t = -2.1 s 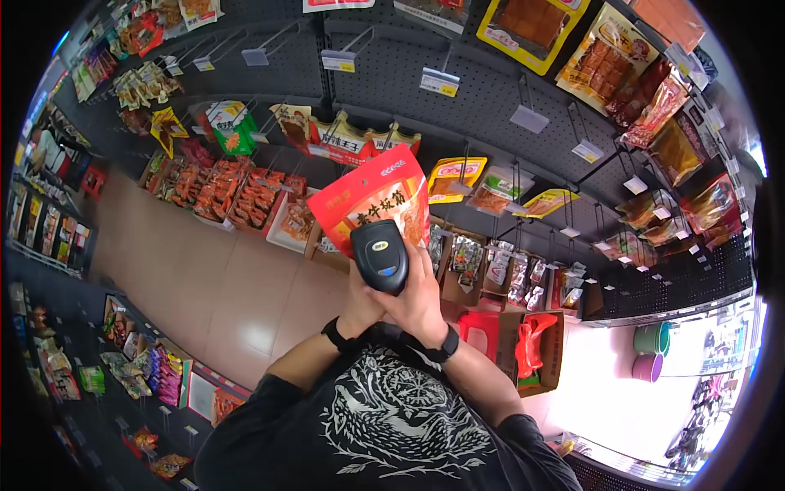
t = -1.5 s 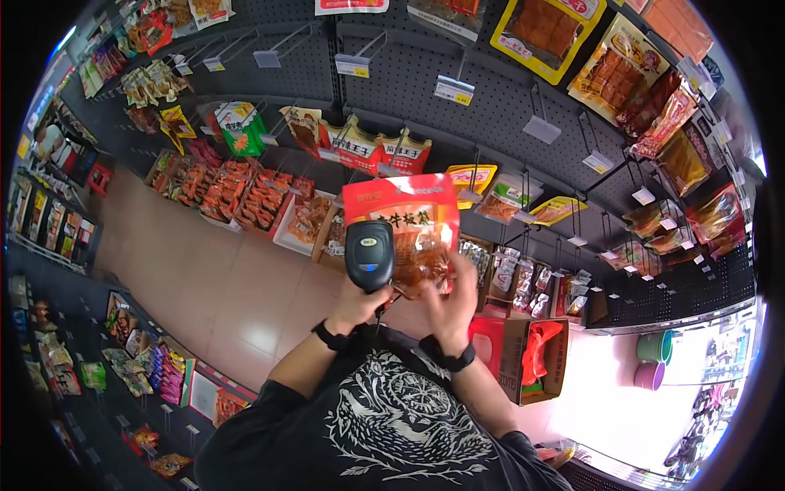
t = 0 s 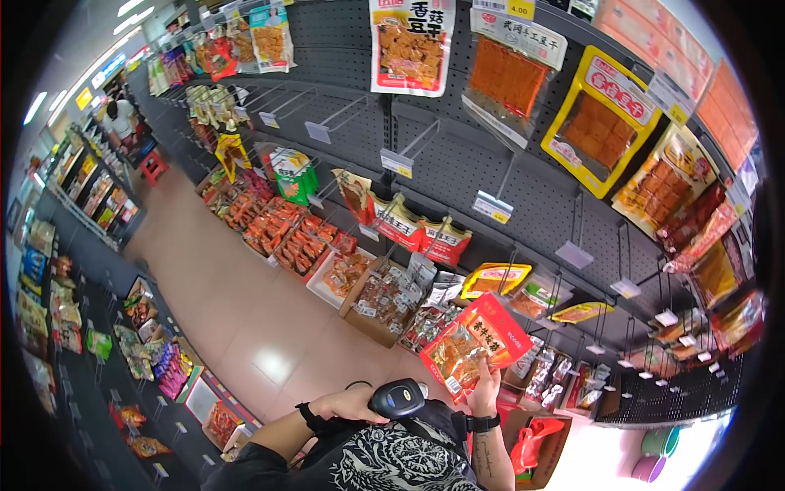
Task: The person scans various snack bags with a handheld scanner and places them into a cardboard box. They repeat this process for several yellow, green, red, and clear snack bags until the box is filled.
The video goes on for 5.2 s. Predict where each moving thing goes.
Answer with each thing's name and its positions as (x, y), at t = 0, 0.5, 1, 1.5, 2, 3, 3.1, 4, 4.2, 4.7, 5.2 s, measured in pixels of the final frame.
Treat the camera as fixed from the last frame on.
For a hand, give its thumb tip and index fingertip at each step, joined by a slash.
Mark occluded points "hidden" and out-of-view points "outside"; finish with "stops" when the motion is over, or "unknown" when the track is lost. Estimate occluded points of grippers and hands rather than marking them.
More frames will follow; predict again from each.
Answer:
black handheld barcode scanner: (396, 399) (388, 382) (328, 272) (291, 241) (280, 248) (307, 304) (295, 300) (285, 285) stops
red snack bag: (475, 349) (458, 323) (363, 277) (336, 270) (330, 273) (342, 216) (337, 198) (339, 188) (338, 176) (336, 172) (347, 167)
left hand: (390, 419)/(387, 415) (382, 408)/(387, 397) (333, 299)/(336, 281) (288, 251)/(312, 251) (292, 271)/(291, 257) (308, 328)/(313, 308) (296, 321)/(299, 301) (282, 306)/(288, 289) (282, 307)/(288, 291) stops
right hand: (483, 359)/(482, 350) (469, 339)/(469, 329) (359, 302)/(354, 290) (346, 286)/(359, 283) (333, 290)/(347, 284) (347, 231)/(351, 227) (341, 213)/(346, 208) (342, 201)/(348, 195) (343, 189)/(347, 183) (338, 184)/(343, 179) (352, 181)/(357, 176)

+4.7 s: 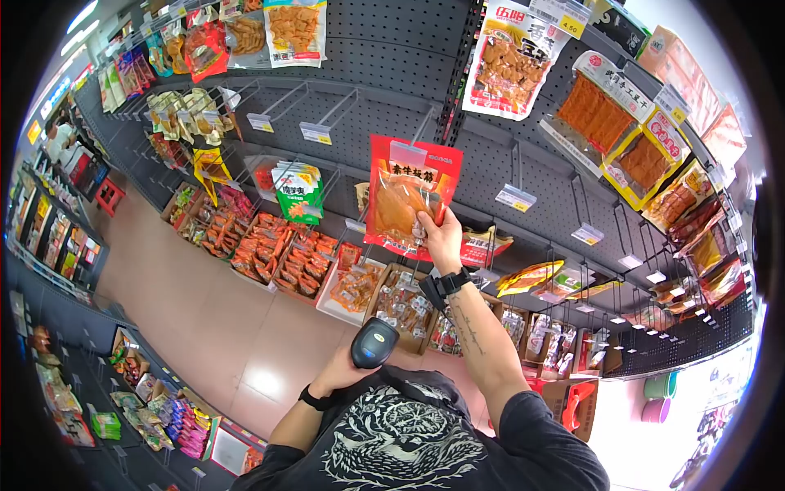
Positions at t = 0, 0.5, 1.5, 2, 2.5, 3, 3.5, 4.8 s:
black handheld barcode scanner: (373, 344) (379, 344) (417, 349) (525, 368) (559, 381) (567, 379) (540, 390) (569, 396)
red snack bag: (411, 198) (413, 189) (420, 155) stops
left hand: (380, 367)/(377, 348) (386, 368)/(381, 349) (417, 372)/(420, 354) (521, 387)/(522, 376) (558, 398)/(556, 390) (567, 395)/(564, 389) (542, 406)/(539, 402) (569, 410)/(566, 403)
right hand: (422, 214)/(424, 207) (427, 206)/(430, 199) (456, 352)/(454, 343) (570, 420)/(572, 420) (590, 431)/(591, 432) (576, 403)/(577, 400) (558, 401)/(563, 401) (621, 412)/(625, 409)

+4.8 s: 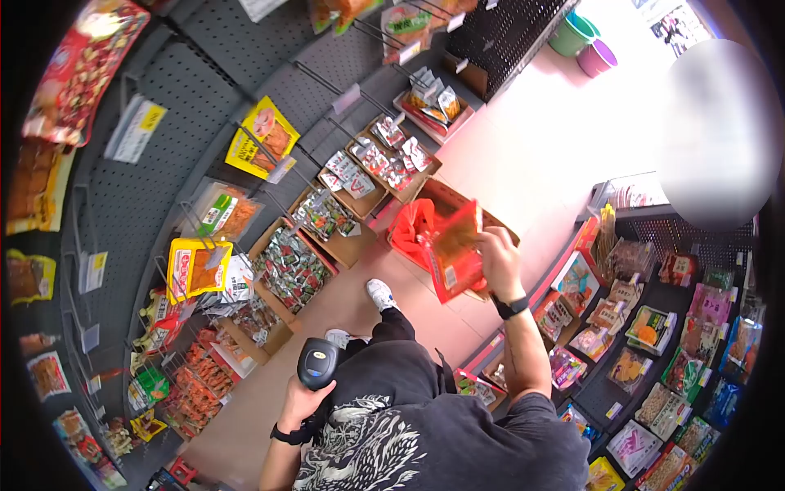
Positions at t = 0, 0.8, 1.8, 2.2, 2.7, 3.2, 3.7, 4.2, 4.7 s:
black handheld barcode scanner: (318, 363) (208, 400) (200, 475) (213, 478) (214, 474) stops
red snack bag: (456, 252) (246, 410) (175, 441) (169, 427) (190, 476) (141, 416) (125, 412) (123, 405) (119, 413)
left hand: (333, 383)/(325, 373) (237, 411)/(219, 389) (209, 477)/(202, 472) (228, 489)/(222, 481) (192, 484)/(185, 468) (223, 471)/(225, 470) stops
right hand: (483, 245)/(480, 239) (246, 408)/(225, 363) (186, 444)/(176, 436) (183, 433)/(174, 423) (196, 476)/(175, 469) (147, 422)/(145, 415) (132, 420)/(131, 411) (126, 412)/(126, 404) (128, 423)/(121, 412)

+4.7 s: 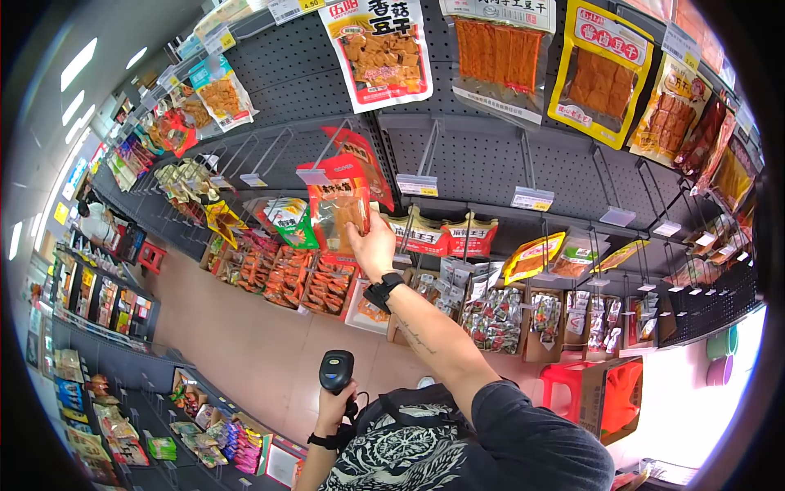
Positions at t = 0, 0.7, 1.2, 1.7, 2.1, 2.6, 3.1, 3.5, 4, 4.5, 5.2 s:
black handheld barcode scanner: (336, 371) (323, 372) (324, 368) (336, 369) (420, 354) (554, 386) (564, 394) (570, 398) (579, 395) (578, 399) (573, 405)
red snack bag: (339, 205) (351, 192) (347, 201) (357, 172) stops
red plastic bag: (622, 396) (622, 396) (622, 396) (622, 396) (622, 396) (609, 394) (601, 397) (609, 397) (639, 394) (629, 393) (628, 383)
left hand: (355, 385)/(354, 384) (339, 385)/(338, 385) (340, 382)/(339, 382) (352, 383)/(350, 385) (426, 374)/(426, 372) (553, 404)/(551, 405) (565, 411)/(563, 412) (572, 415)/(569, 416) (580, 412)/(577, 413) (578, 416)/(575, 417) (574, 421)/(572, 420)
right hand: (351, 225)/(362, 212) (361, 186)/(374, 180) (363, 189)/(374, 183) (383, 194)/(395, 187) (524, 391)/(526, 384) (610, 407)/(613, 399) (598, 402)/(598, 400) (611, 398)/(616, 396) (636, 400)/(636, 397) (627, 402)/(626, 397) (631, 387)/(632, 388)

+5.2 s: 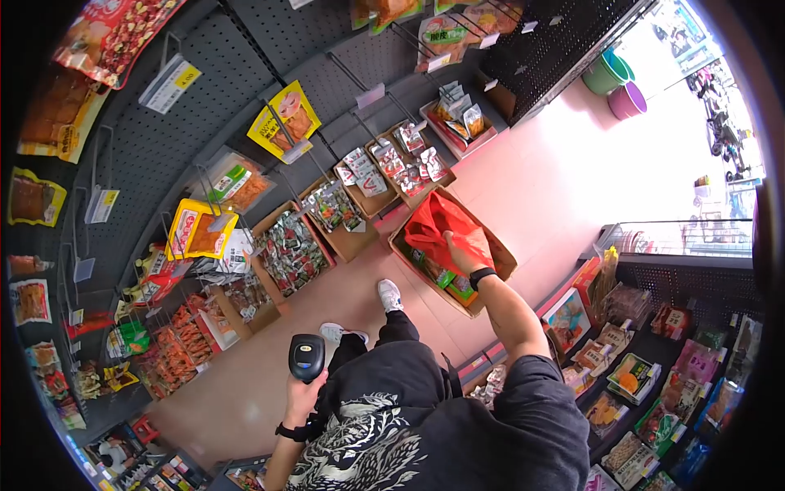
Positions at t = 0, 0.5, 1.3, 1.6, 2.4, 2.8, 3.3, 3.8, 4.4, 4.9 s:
black handheld barcode scanner: (307, 357) (314, 342) (311, 337) (313, 323) (307, 298) (294, 321) (294, 301) (302, 354) (207, 396) (185, 415)
red snack bag: hidden (443, 210) (470, 226) (489, 228) (480, 259) (424, 276) (436, 255) (318, 227) (239, 321) (171, 343)
red plastic bag: (444, 230) (459, 259) (435, 265) (419, 277) (417, 287) (353, 274) stops
left hand: (322, 372)/(322, 372) (329, 360)/(324, 351) (329, 355)/(323, 342) (330, 342)/(327, 335) (326, 314)/(324, 318) (314, 335)/(314, 334) (311, 316)/(313, 316) (316, 383)/(315, 383) (221, 412)/(225, 412) (197, 430)/(197, 425)
right hand: (451, 232)/(461, 227) (485, 237)/(478, 222) (504, 230)/(501, 228) (517, 252)/(510, 247) (490, 267)/(494, 268) (439, 286)/(442, 281) (448, 263)/(448, 260) (344, 244)/(333, 240) (246, 320)/(248, 325) (186, 361)/(195, 362)

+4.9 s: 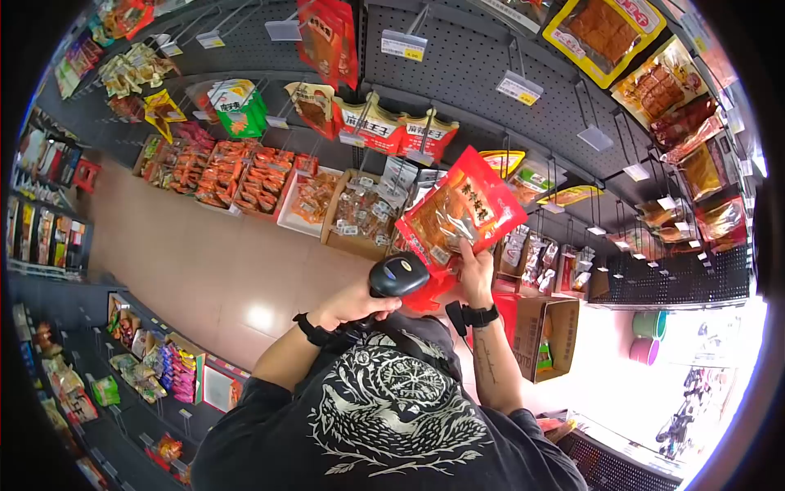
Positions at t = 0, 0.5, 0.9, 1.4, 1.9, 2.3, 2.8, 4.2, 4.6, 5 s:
black handheld barcode scanner: (399, 276) (385, 257) (328, 261) (271, 264) (266, 269) (270, 268) (266, 273) (402, 298) (507, 331) (558, 345)
red snack bag: (461, 211) (467, 228) (304, 240) (332, 98) (313, 67) (312, 58) (326, 44) hidden (350, 60) (350, 60)
red plastic bag: (429, 292) (429, 292) (429, 292) (429, 292) (429, 292) (429, 292) hidden (387, 294) (448, 361) (469, 377)
left hand: (400, 305)/(400, 300) (390, 288)/(396, 279) (305, 238)/(334, 225) (289, 276)/(286, 272) (285, 282)/(282, 278) (289, 280)/(288, 280) (287, 285)/(286, 284) (405, 311)/(403, 315) (507, 345)/(505, 342) (557, 352)/(563, 339)
right hand: (464, 240)/(454, 248) (454, 244)/(452, 247) (345, 251)/(366, 208) (348, 123)/(368, 112) (321, 96)/(340, 85) (312, 87)/(333, 78) (329, 63)/(352, 60) (396, 311)/(392, 312) (533, 350)/(531, 344) (565, 362)/(558, 338)

